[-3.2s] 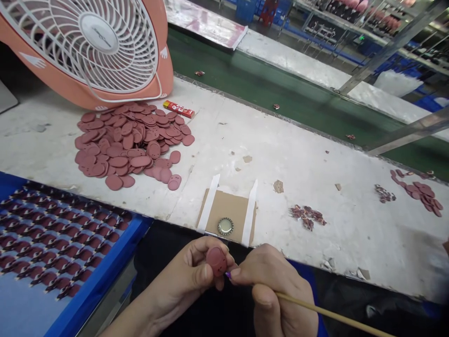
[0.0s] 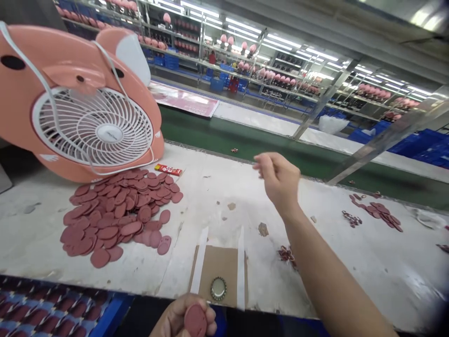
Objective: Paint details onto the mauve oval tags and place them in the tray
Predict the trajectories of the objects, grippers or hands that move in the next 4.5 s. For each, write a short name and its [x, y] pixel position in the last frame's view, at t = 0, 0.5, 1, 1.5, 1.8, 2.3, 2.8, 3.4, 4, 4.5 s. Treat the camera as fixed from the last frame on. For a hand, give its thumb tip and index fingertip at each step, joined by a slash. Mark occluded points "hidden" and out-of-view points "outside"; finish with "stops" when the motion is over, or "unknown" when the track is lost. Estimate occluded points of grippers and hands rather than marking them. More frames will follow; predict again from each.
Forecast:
wooden stick with purple tip: hidden hidden [311, 202] outside outside outside outside outside outside outside
small painted figurine: [235, 150] [249, 169] [267, 194] outside outside outside outside outside outside outside
right hand: [261, 158]/[253, 163] [236, 149]/[238, 146] [263, 183]/[257, 181] outside outside outside outside outside outside outside

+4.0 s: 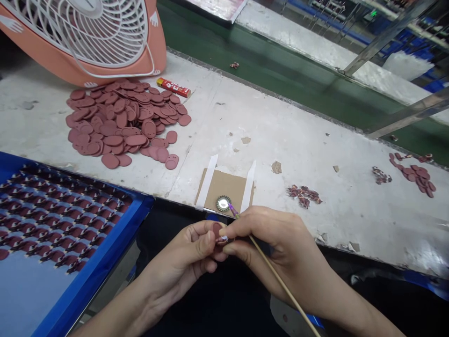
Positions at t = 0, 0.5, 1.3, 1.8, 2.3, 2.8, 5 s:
wooden stick with purple tip: [275, 273] [271, 266] [259, 255] [257, 255] [254, 251] [262, 264] hidden
mauve oval tag: [217, 234] [212, 237] [215, 255] [215, 253] [213, 250] [218, 241] outside
small painted figurine: [222, 240] [222, 250] [231, 278] [229, 277] [227, 274] [228, 266] outside
left hand: [223, 238]/[222, 236] [216, 248]/[219, 234] [232, 283]/[223, 245] [229, 282]/[223, 245] [225, 278]/[221, 238] [222, 269]/[217, 220] [7, 268]/[0, 265]
right hand: [228, 244]/[221, 246] [231, 267]/[226, 238] [254, 279]/[231, 256] [250, 273]/[229, 255] [245, 264]/[225, 252] [238, 253]/[227, 242] unknown

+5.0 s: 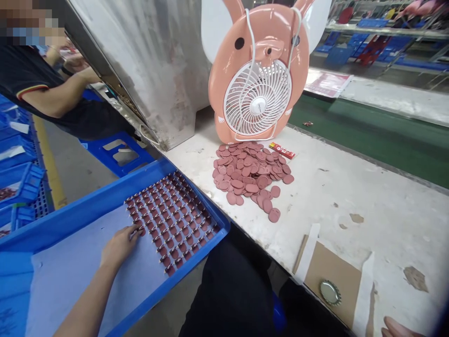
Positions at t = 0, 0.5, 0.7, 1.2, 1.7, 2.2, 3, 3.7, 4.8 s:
mauve oval tag: [232, 198] [232, 198] [232, 198] [308, 277] outside [318, 286] [363, 334] [336, 309] [354, 324]
left hand: [143, 231]/[141, 227] [198, 213]/[198, 199] [234, 226]/[241, 209] [305, 266]/[294, 248] outside [325, 290]/[314, 277] outside/[353, 319] [340, 320]/[332, 302] outside/[347, 312]

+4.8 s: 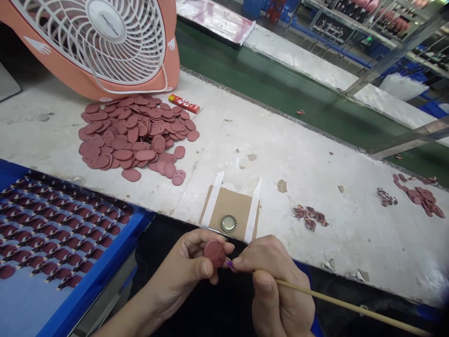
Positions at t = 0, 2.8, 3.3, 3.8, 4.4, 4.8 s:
wooden stick with purple tip: [330, 300] [327, 238] [311, 234] [360, 287] [332, 317] [321, 311]
mauve oval tag: [215, 254] hidden hidden [231, 260] [240, 275] [239, 272]
small painted figurine: [300, 213] [300, 213] [289, 203] [285, 223] [253, 264] [249, 266]
right hand: [260, 273]/[237, 269] [305, 208]/[304, 202] [291, 205]/[287, 200] [289, 225]/[285, 219] [254, 276]/[254, 265] [253, 279]/[254, 272]

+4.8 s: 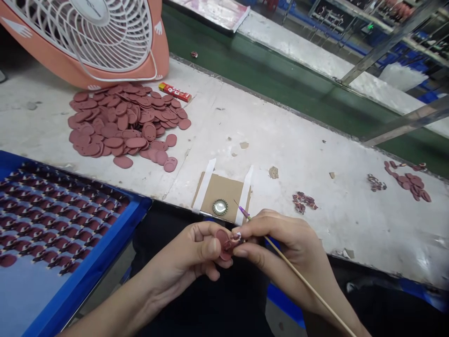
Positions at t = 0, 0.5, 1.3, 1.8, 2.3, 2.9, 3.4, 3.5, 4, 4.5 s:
wooden stick with purple tip: [293, 270] [293, 270] [283, 272] [277, 272] [273, 273] [268, 260] [250, 251] [249, 250] [251, 249] [242, 248]
mauve oval tag: [223, 243] [222, 241] [219, 237] [217, 238] [214, 240] [200, 244] [202, 245] [202, 245] [203, 248] [201, 249]
small painted figurine: [234, 240] [232, 238] [227, 236] [223, 240] [221, 245] [217, 260] [222, 265] [222, 266] [224, 267] [219, 270]
left hand: [226, 243]/[230, 244] [224, 239]/[228, 242] [223, 232]/[225, 236] [224, 238]/[225, 239] [221, 241]/[219, 245] [214, 273]/[208, 234] [215, 272]/[209, 234] [214, 273]/[210, 234] [207, 282]/[210, 237] [209, 275]/[209, 236]
right hand: [235, 249]/[235, 242] [234, 246]/[233, 242] [231, 240]/[227, 241] [229, 241]/[227, 248] [224, 246]/[224, 250] [242, 251]/[233, 233] [238, 261]/[217, 247] [237, 260]/[217, 245] [238, 262]/[220, 249] [235, 265]/[214, 252]

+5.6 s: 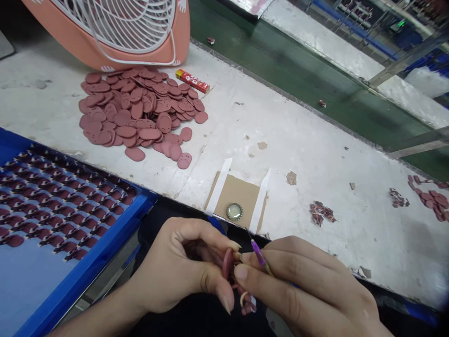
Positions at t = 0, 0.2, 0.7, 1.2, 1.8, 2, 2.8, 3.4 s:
wooden stick with purple tip: [269, 270] [268, 269] [263, 267] [304, 254] [311, 290] [308, 292] [301, 299] [282, 290]
mauve oval tag: [228, 264] [227, 264] [224, 262] [214, 230] [222, 243] [227, 246] [223, 253] [205, 256]
small painted figurine: [246, 298] [245, 297] [241, 294] [222, 237] [229, 242] [234, 246] [234, 272] [221, 281]
left hand: [240, 297]/[234, 256] [241, 294]/[235, 254] [236, 289]/[233, 250] [210, 227]/[222, 230] [217, 234]/[227, 245] [219, 237]/[228, 249] [222, 275]/[232, 243] [212, 300]/[220, 241]
right hand: [258, 281]/[237, 272] [258, 276]/[238, 268] [258, 278]/[234, 271] [267, 280]/[261, 240] [264, 254]/[251, 236] [255, 261]/[244, 237] [249, 297]/[247, 243] [249, 275]/[242, 260]

